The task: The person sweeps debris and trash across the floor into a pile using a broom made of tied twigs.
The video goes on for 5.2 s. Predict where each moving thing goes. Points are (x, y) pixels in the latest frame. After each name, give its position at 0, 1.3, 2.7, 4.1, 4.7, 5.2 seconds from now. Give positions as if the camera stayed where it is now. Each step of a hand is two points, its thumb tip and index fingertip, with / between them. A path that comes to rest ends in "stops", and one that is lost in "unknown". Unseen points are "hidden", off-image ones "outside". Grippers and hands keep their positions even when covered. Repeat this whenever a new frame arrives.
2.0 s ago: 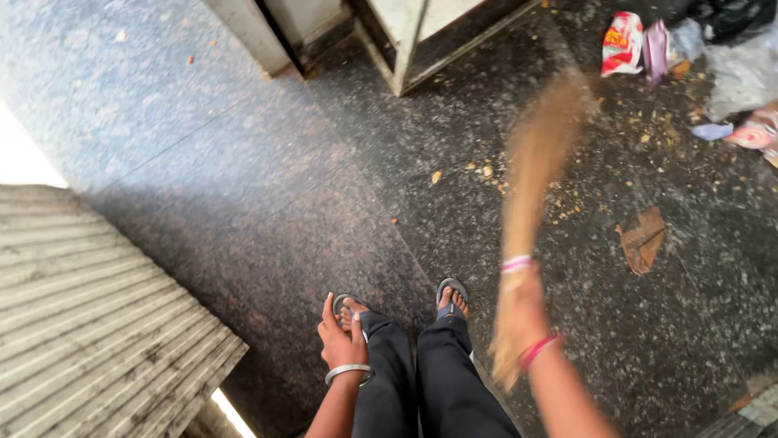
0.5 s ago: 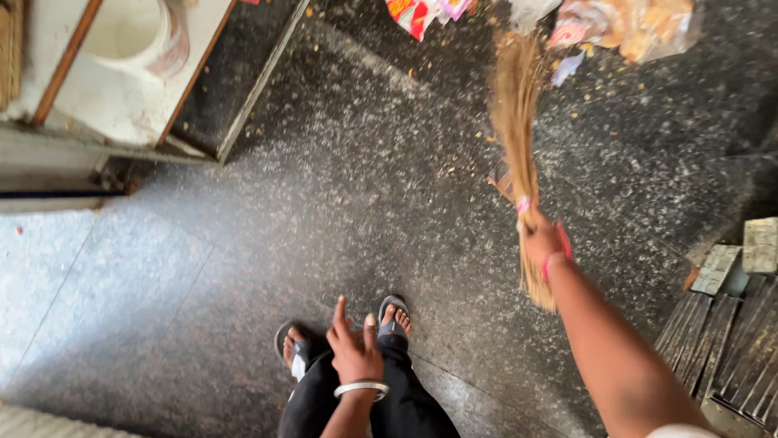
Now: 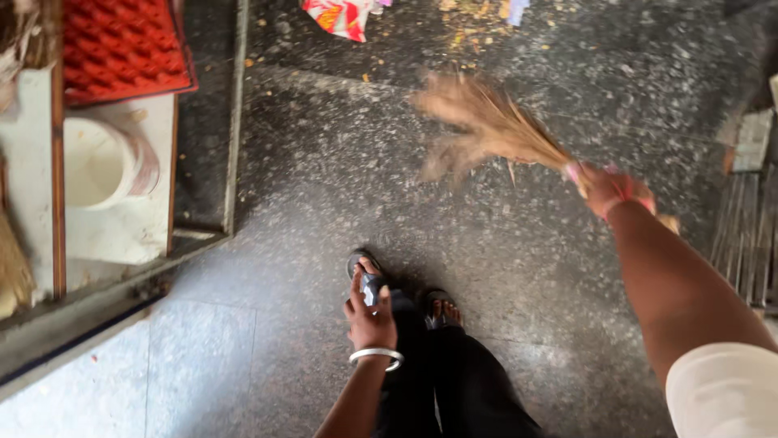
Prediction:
tied twig broom: (529, 144) (556, 184) (326, 91) (425, 10) (472, 17) (481, 21)
left hand: (390, 288)/(359, 272) (395, 211)/(365, 194) (296, 186)/(279, 196) (387, 69)/(358, 57) (382, 63)/(352, 57) (395, 51)/(363, 42)
right hand: (584, 185)/(582, 166) (481, 226)/(491, 224) (373, 124)/(366, 111) (443, 60)/(445, 51) (503, 68)/(502, 55) (514, 66)/(512, 57)

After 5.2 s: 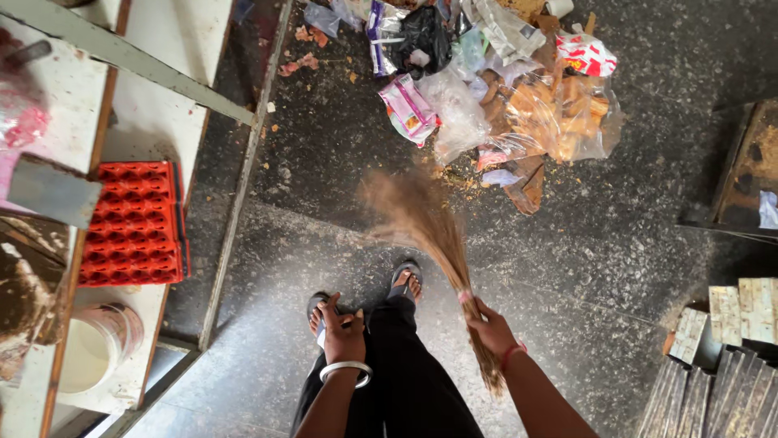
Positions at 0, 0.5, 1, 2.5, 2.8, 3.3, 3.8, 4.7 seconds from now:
tied twig broom: (447, 262) (493, 298) (455, 263) outside outside outside outside (297, 89)
left hand: (362, 315)/(337, 296) (361, 306)/(335, 283) (341, 262)/(312, 243) (290, 117)/(261, 111) (280, 108)/(245, 107) (263, 114)/(231, 116) (247, 113)/(213, 105) (254, 205)/(219, 194)
right hand: (465, 320)/(469, 299) (517, 361)/(519, 334) (495, 345)/(498, 312) outside (385, 17)/(389, 19) outside outside (300, 149)/(307, 112)

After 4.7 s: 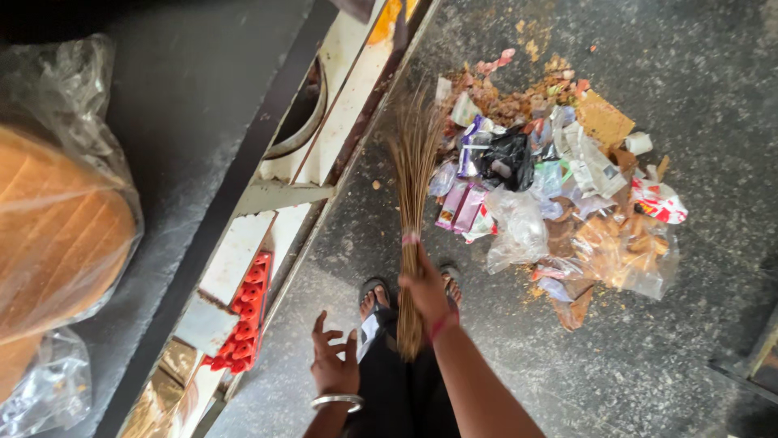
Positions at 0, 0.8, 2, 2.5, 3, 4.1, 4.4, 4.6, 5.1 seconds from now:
tied twig broom: (412, 219) (412, 265) (432, 329) (536, 371) (574, 387) outside outside outside outside
pink and white packet: (461, 208) (461, 208) (461, 208) (566, 120) (557, 33) stops
red and white snack wrapper: (481, 224) (481, 224) (481, 224) (511, 203) (584, 256) hidden hidden hidden hidden
translucent white plastic bag: (518, 230) (518, 230) (518, 230) (544, 222) (554, 243) stops
small lavender paper scrap: (556, 288) (556, 288) (556, 288) (556, 288) (556, 288) (568, 292) (570, 303) stops
left hand: (355, 334)/(322, 314) (369, 354)/(339, 333) (358, 347)/(334, 317) (393, 378)/(372, 344) (487, 429)/(468, 381) outside/(610, 422) outside/(631, 432) outside outside
right hand: (404, 280)/(415, 241) (429, 321)/(430, 290) (443, 433)/(457, 381) outside/(546, 426) outside/(587, 433) outside outside outside outside

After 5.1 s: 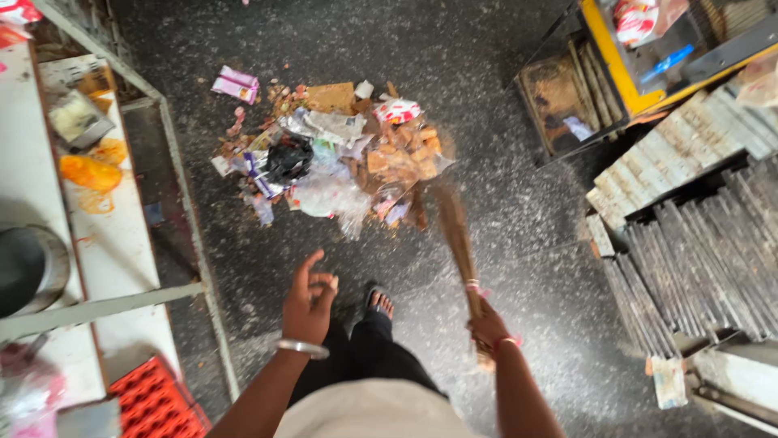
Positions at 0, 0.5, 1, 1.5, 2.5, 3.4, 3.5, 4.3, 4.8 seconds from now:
tied twig broom: (466, 268) (373, 292) (397, 351) (345, 324) (644, 384) (589, 412) outside outside outside
left hand: (334, 284)/(318, 254) (299, 286)/(288, 256) (215, 256)/(211, 235) (315, 316)/(320, 290) (422, 313)/(411, 274) (548, 389)/(562, 392) (521, 418)/(530, 421) outside outside
right hand: (468, 322)/(472, 291) (380, 319)/(379, 312) (410, 434)/(423, 399) (350, 352)/(352, 348) (727, 329)/(608, 328) unknown

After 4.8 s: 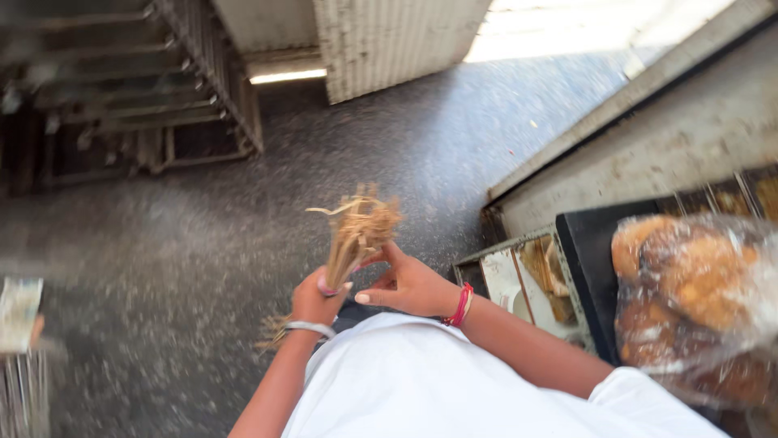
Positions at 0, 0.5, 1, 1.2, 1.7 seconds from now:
tied twig broom: (337, 270) (424, 163) (533, 174) (545, 199) (566, 176)
left hand: (349, 285)/(340, 275) (376, 199)/(376, 177) (409, 130)/(403, 124) (443, 125)/(442, 117) (508, 136)/(517, 136)
right hand: (361, 294)/(367, 236) (444, 184)/(439, 179) (527, 181)/(529, 181) (542, 200)/(560, 218) (498, 228)/(500, 232)

